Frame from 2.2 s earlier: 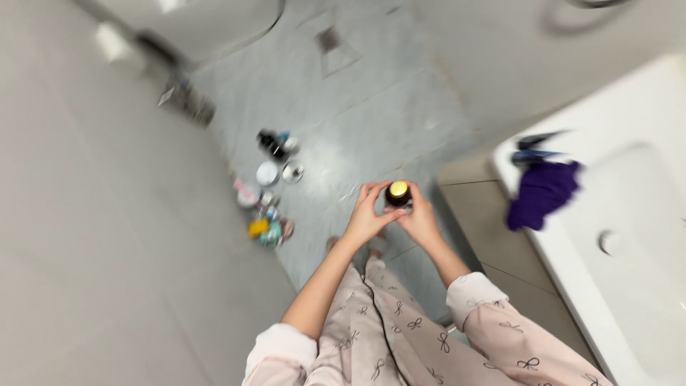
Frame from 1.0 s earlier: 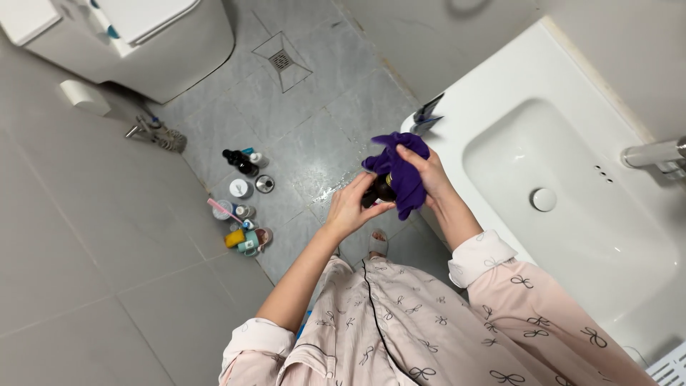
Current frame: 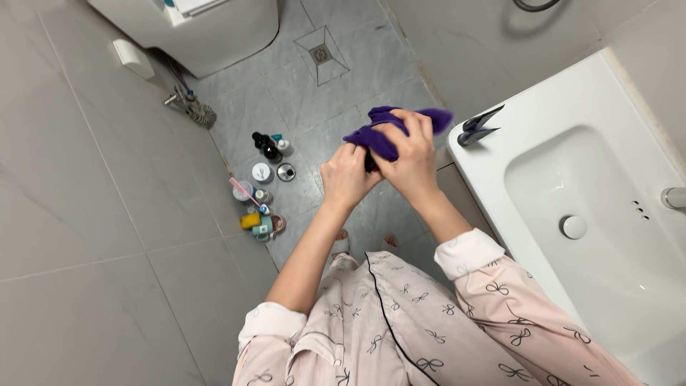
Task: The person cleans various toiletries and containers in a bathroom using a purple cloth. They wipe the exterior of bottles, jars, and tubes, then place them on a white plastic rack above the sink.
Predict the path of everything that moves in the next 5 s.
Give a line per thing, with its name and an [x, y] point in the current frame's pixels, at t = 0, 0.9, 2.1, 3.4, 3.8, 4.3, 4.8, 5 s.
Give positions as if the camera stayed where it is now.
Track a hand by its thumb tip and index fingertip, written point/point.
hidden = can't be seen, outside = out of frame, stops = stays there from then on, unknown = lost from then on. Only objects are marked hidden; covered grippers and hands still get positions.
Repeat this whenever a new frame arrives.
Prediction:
small brown bottle with gold cap: [371, 162] [377, 188] [356, 140] [336, 122] [337, 118] [346, 127] [367, 141] [371, 170]
purple cloth: [386, 131] [390, 151] [378, 173] [359, 185] [359, 163] [358, 188] [388, 125] [361, 135]
left hand: [383, 164]/[367, 148] [368, 164]/[380, 156] [340, 141]/[353, 137] [341, 122]/[335, 119] [340, 125]/[349, 114] [359, 142]/[333, 109] [379, 159]/[358, 125] [390, 171]/[378, 147]
right hand: [376, 144]/[381, 127] [396, 154]/[382, 119] [383, 123]/[372, 119] [364, 147]/[363, 133] [357, 133]/[361, 104] [374, 133]/[347, 144] [405, 122]/[389, 114] [376, 129]/[382, 120]

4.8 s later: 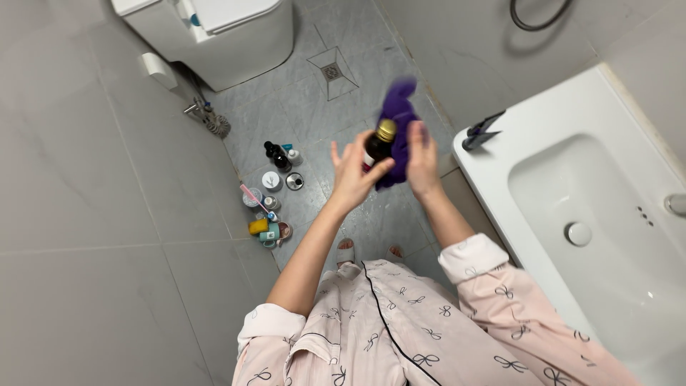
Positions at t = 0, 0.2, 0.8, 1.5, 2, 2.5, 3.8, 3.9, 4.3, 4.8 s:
small brown bottle with gold cap: [378, 146] [386, 172] [442, 199] [593, 254] outside outside hidden hidden hidden hidden
purple cloth: [399, 129] [373, 137] [436, 223] [513, 212] [513, 212] [513, 212] [513, 212] [513, 212] [513, 212] [500, 216]
black and blue tube: [479, 139] [479, 139] [479, 139] [479, 139] [479, 139] [479, 139] [479, 139] [479, 139] [484, 177] [462, 178]
left hand: [390, 162]/[371, 131] [401, 173]/[390, 152] [435, 223]/[432, 185] [556, 271]/[554, 234] [673, 361]/outside outside [586, 211]/[583, 195] [539, 183]/[532, 164] [480, 186]/[481, 175] [466, 182]/[463, 181]
right hand: [414, 125]/[400, 120] [387, 131]/[393, 125] [452, 180]/[440, 183] [571, 248]/[575, 242] outside outside [571, 243]/[573, 230] [543, 219]/[550, 203] [495, 183]/[500, 173] [496, 214]/[519, 201]

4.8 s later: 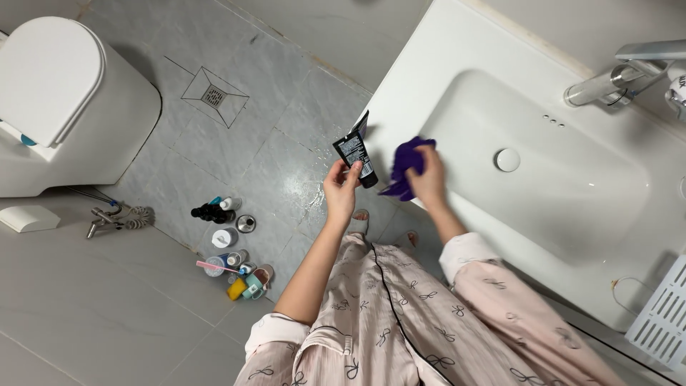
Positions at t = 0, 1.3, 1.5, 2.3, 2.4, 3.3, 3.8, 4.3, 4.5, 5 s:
purple cloth: [408, 168] [406, 175] [412, 201] [511, 212] [524, 213] [541, 215] [544, 223] [546, 225] [533, 218] [472, 192]
black and blue tube: [355, 159] [439, 175] [432, 156] [572, 167] [615, 156] outside outside outside outside outside
left hand: [357, 163]/[358, 161] [424, 181]/[422, 167] [425, 170]/[419, 153] [540, 185]/[535, 170] [574, 173]/[572, 158] [640, 140]/[649, 126] [649, 140]/[651, 127] [652, 134]/[647, 130] [642, 143]/[637, 137] [393, 150]/[364, 140]
right hand: [407, 166]/[418, 144] [417, 162]/[403, 161] [421, 162]/[402, 163] [535, 190]/[516, 183] [549, 202]/[530, 194] [562, 205]/[539, 205] [552, 210]/[531, 207] [555, 211]/[534, 208] [548, 208]/[528, 206] [485, 191]/[474, 187]

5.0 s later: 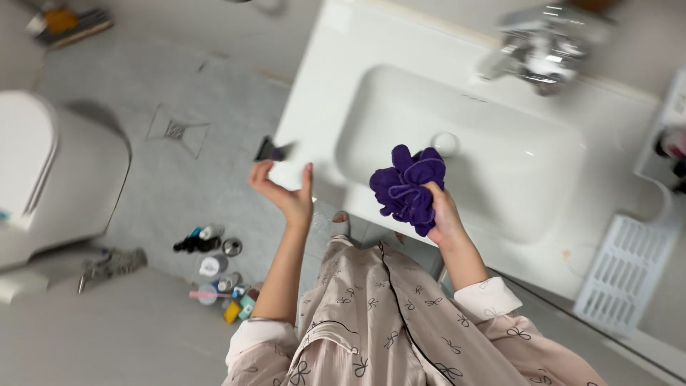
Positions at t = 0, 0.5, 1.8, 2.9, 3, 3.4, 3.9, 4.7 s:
purple cloth: [408, 188] [311, 189] [387, 198] [474, 229] [484, 236] [486, 235] [442, 234] [266, 220]
black and purple tube: [270, 151] hidden [349, 171] [583, 128] [597, 122] [592, 121] [601, 151] hidden
left hand: [311, 163]/[273, 162] [310, 196]/[307, 181] [360, 177]/[355, 173] [565, 136]/[555, 120] [577, 128]/[576, 112] [566, 129]/[560, 112] [442, 203]/[447, 205] [182, 281]/[194, 270]
right hand: [423, 183]/[413, 181] [314, 191]/[323, 177] [421, 174]/[395, 167] [498, 210]/[466, 205] [501, 216]/[468, 213] [493, 220]/[470, 221] [420, 233]/[419, 227] [266, 225]/[268, 203]

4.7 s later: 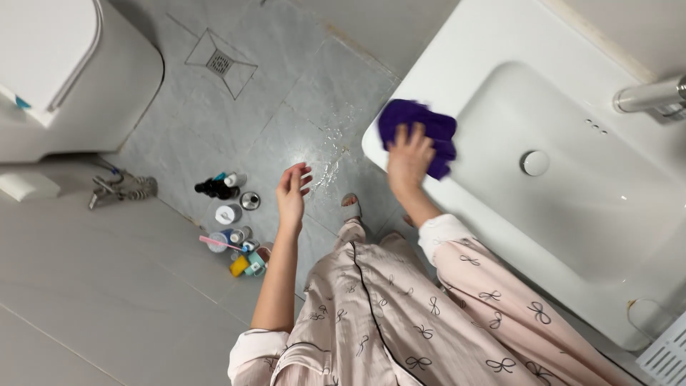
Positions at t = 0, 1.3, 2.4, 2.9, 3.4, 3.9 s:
purple cloth: [418, 133] [484, 83] hidden hidden hidden [385, 157]
dark brown pump bottle with gold label: [209, 188] [209, 188] [209, 188] [209, 188] [210, 168] [170, 209]
dark brown pump bottle: [227, 192] [227, 192] [227, 192] [227, 192] [227, 175] [240, 203]
left hand: [296, 170]/[304, 166] [300, 211]/[302, 203] [267, 201]/[268, 197] [247, 185]/[239, 180] [227, 173]/[223, 163] [200, 209]/[187, 196]
right hand: [386, 146]/[398, 126] [450, 81]/[473, 57] [269, 187]/[258, 178] [249, 169]/[236, 164] [237, 175]/[233, 173] [258, 198]/[255, 190]

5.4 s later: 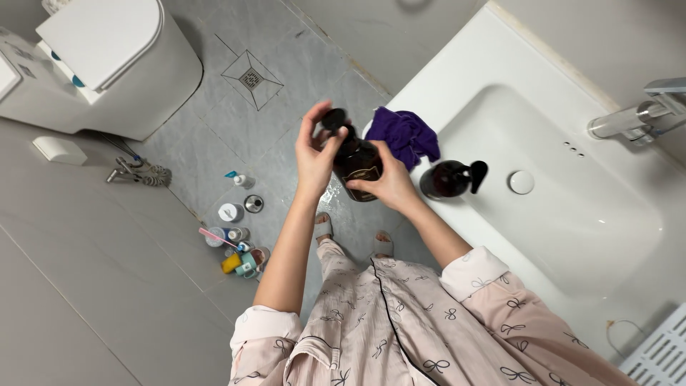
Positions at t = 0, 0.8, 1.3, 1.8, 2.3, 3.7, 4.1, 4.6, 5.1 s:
purple cloth: [404, 136] [325, 149] [323, 141] [341, 109] [335, 92] [319, 121] [320, 125] [324, 143] [325, 130]
dark brown pump bottle with gold label: [355, 163] [286, 115] [267, 112] [257, 110] [257, 108] [249, 112] [242, 105] [218, 80] [211, 80]
left hand: [347, 136]/[328, 107] [326, 164]/[313, 132] [325, 158]/[302, 129] [324, 166]/[303, 129] [321, 158]/[297, 127] [295, 124]/[293, 117] [275, 114]/[277, 111] [259, 103]/[252, 105] [252, 112]/[249, 109]
right hand: [348, 184]/[366, 142] [327, 141]/[342, 115] [340, 115]/[343, 108] [337, 84]/[335, 91] [344, 67]/[335, 70] [311, 117]/[317, 106] [310, 90]/[303, 104] [332, 112]/[321, 110] [337, 99]/[316, 100]

